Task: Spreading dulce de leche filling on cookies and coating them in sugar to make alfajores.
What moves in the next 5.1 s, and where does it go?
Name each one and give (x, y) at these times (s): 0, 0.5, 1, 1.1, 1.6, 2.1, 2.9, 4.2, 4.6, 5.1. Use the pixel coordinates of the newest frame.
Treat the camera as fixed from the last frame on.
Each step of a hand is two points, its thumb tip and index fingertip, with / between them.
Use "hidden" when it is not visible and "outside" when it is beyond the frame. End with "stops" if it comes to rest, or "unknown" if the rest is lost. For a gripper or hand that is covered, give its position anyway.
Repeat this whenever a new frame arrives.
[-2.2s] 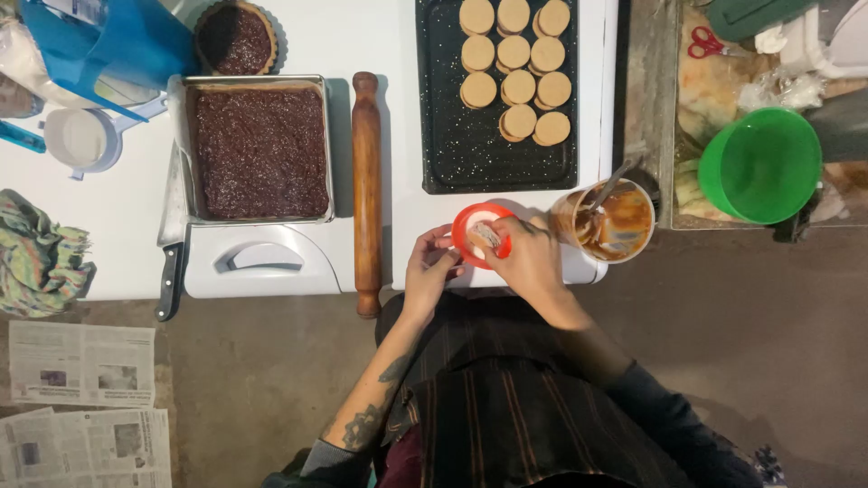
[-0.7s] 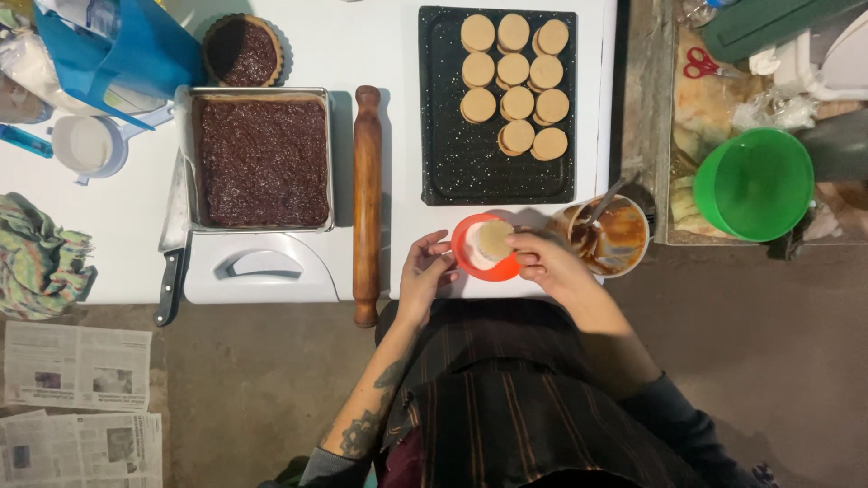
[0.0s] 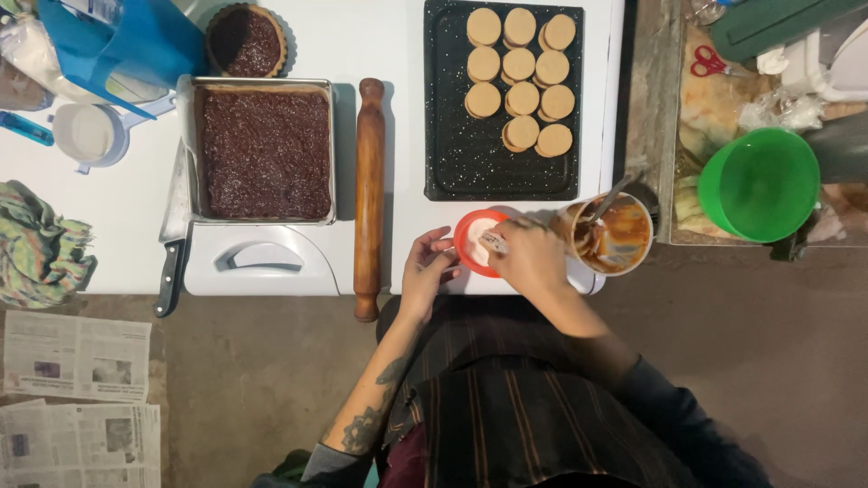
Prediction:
alfajor sandwich cookie: (492, 243) (485, 244) (481, 240) (477, 239) (480, 243) (477, 241) (476, 240) (503, 218) (463, 171) (468, 163)
left hand: (451, 251)/(444, 232) (450, 251)/(444, 231) (450, 250)/(446, 228) (451, 252)/(451, 229) (451, 254)/(452, 233) (451, 252)/(452, 233) (449, 250)/(449, 231) (434, 240)/(434, 227) stops
right hand: (493, 252)/(500, 233) (489, 256)/(488, 232) (478, 249)/(482, 229) (474, 250)/(481, 231) (481, 256)/(487, 233) (479, 253)/(483, 229) (473, 246)/(482, 229) (519, 225)/(520, 222) (469, 173)/(477, 169) (476, 162)/(483, 162)

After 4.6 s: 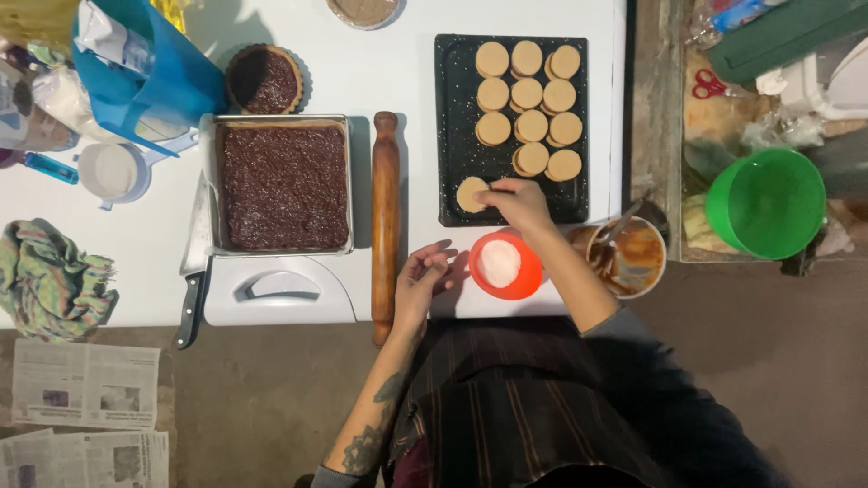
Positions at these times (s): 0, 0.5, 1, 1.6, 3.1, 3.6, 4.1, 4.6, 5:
alfajor sandwich cookie: (472, 194) (477, 185) (478, 182) (490, 177) stops
metal spoon: hidden hidden hidden hidden (670, 246) (688, 249) (687, 244) (700, 223) (700, 221)
left hand: (441, 261)/(440, 248) (441, 258)/(440, 244) (442, 255)/(443, 242) (441, 253)/(441, 239) (616, 311)/(589, 239) (643, 312)/(624, 225) (645, 318)/(620, 221) (511, 129)/(489, 113) (521, 122)/(477, 110)
right hand: (478, 196)/(485, 191) (484, 185)/(491, 184) (484, 183)/(485, 186) (499, 188)/(517, 187) (673, 241)/(678, 225) (687, 245)/(695, 241) (736, 238)/(737, 241) (718, 250)/(709, 247) (711, 263)/(714, 253)

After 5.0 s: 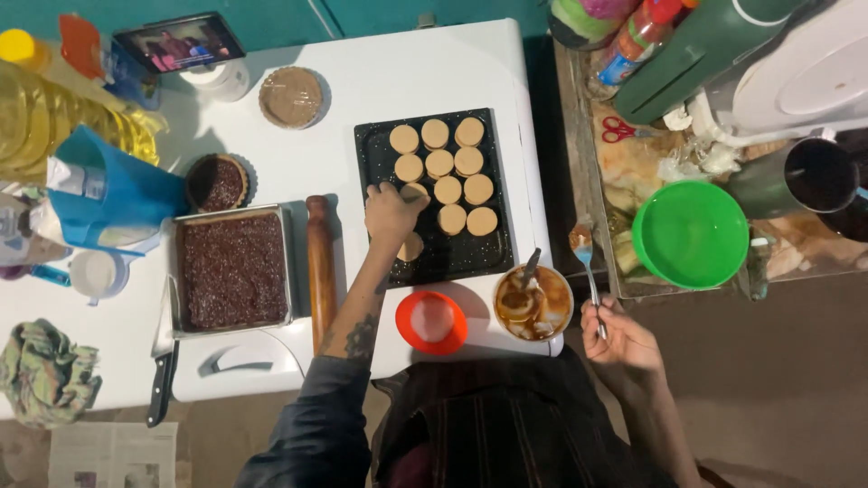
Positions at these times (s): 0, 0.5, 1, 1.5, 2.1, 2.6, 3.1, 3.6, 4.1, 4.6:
alfajor sandwich cookie: (415, 197) (408, 211) (416, 267) (419, 379) (387, 429) (360, 484) outside (347, 483) outside outside
metal spoon: (590, 274) (566, 278) (516, 294) (469, 377) (486, 415) (459, 448) (443, 457) (452, 407) (434, 471) (444, 417)
left hand: (429, 200)/(391, 194) (414, 216)/(395, 199) (428, 276)/(400, 255) (444, 398)/(406, 368) (409, 432)/(357, 422) outside/(334, 481) outside/(330, 486) (389, 486)/(327, 479) outside outside/(299, 483)
right hand: (608, 314)/(608, 304) (576, 317)/(563, 297) (548, 321)/(535, 303) (495, 404)/(498, 384) (531, 433)/(521, 419) (501, 461)/(504, 456) (484, 469)/(478, 460) (492, 433)/(482, 418) (475, 477)/(476, 472) (471, 438)/(468, 426)

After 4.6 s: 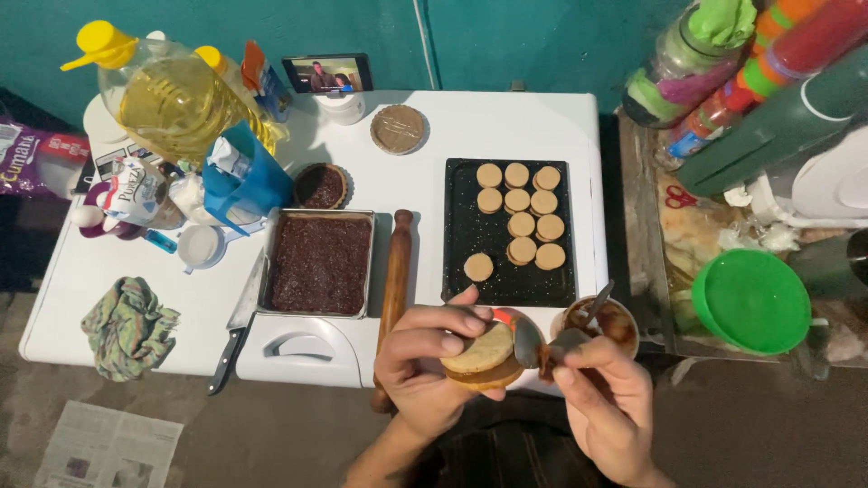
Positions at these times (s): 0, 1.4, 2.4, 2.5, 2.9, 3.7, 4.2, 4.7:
alfajor sandwich cookie: (483, 355) (479, 341) (474, 339) (474, 339) (461, 334) (469, 326) (467, 333) (461, 325)
metal spoon: (544, 355) (531, 352) (532, 349) (536, 344) (551, 314) (518, 354) (552, 334) (554, 356)
left hand: (510, 386)/(456, 342) (487, 344)/(473, 322) (487, 343)/(474, 321) (489, 346)/(474, 323) (491, 362)/(452, 319) (481, 340)/(447, 314) (482, 349)/(447, 321) (483, 336)/(442, 305)
right hand: (567, 376)/(567, 362) (570, 366)/(563, 355) (568, 359)/(562, 349) (571, 359)/(564, 347) (577, 346)/(572, 326) (555, 364)/(563, 357) (580, 348)/(598, 334) (585, 372)/(604, 382)

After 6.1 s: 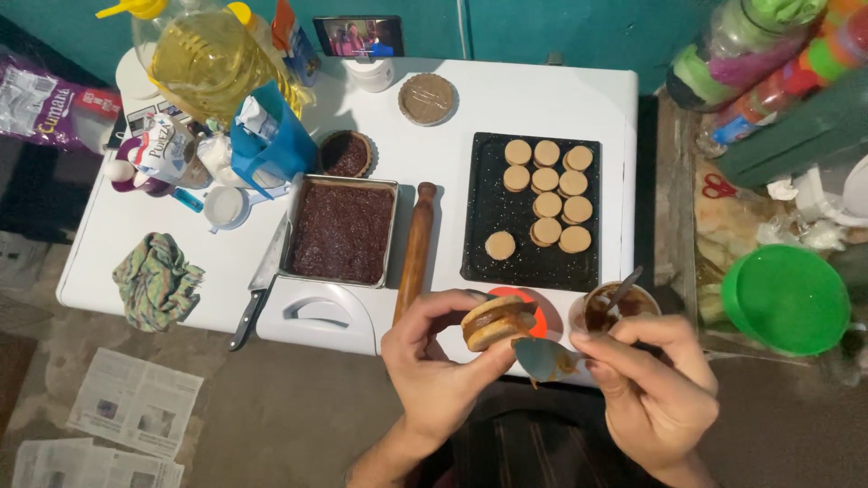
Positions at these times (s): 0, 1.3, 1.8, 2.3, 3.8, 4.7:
alfajor sandwich cookie: (498, 323) (491, 327) (491, 328) (488, 357) (504, 342) (474, 308)
metal spoon: (566, 359) (560, 347) (555, 345) (559, 333) (558, 388) (555, 298)
left hand: (514, 341)/(480, 300) (518, 339)/(467, 310) (516, 339)/(472, 313) (520, 362)/(457, 348) (507, 351)/(480, 349) (487, 344)/(443, 294)
right hand: (587, 353)/(593, 332) (580, 354)/(595, 335) (581, 352)/(596, 348) (575, 344)/(587, 326) (581, 385)/(594, 398) (579, 318)/(580, 300)

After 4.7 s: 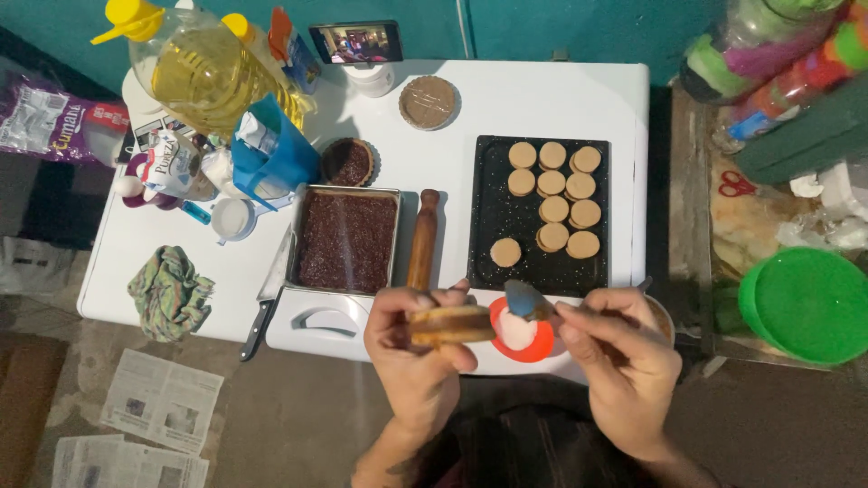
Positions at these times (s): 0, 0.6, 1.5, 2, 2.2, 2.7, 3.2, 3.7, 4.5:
alfajor sandwich cookie: (452, 325) (490, 299) (511, 322) (520, 329) (522, 334) (520, 327) (502, 318) (503, 337) (508, 327)
metal spoon: (542, 309) (559, 316) (587, 303) (574, 336) (572, 334) (631, 301) (681, 314) (617, 311) (606, 316)
left hand: (463, 364)/(422, 310) (516, 312)/(473, 284) (535, 339)/(497, 301) (545, 350)/(507, 306) (547, 353)/(510, 309) (544, 344)/(510, 304) (518, 331)/(495, 302) (515, 343)/(492, 316) (512, 333)/(500, 310)
right hand: (567, 330)/(568, 311) (575, 337)/(588, 323) (605, 321)/(609, 313) (596, 350)/(605, 340) (594, 347)/(604, 341) (647, 324)/(641, 326) (705, 322)/(714, 315) (622, 312)/(620, 304) (513, 352)/(516, 314)

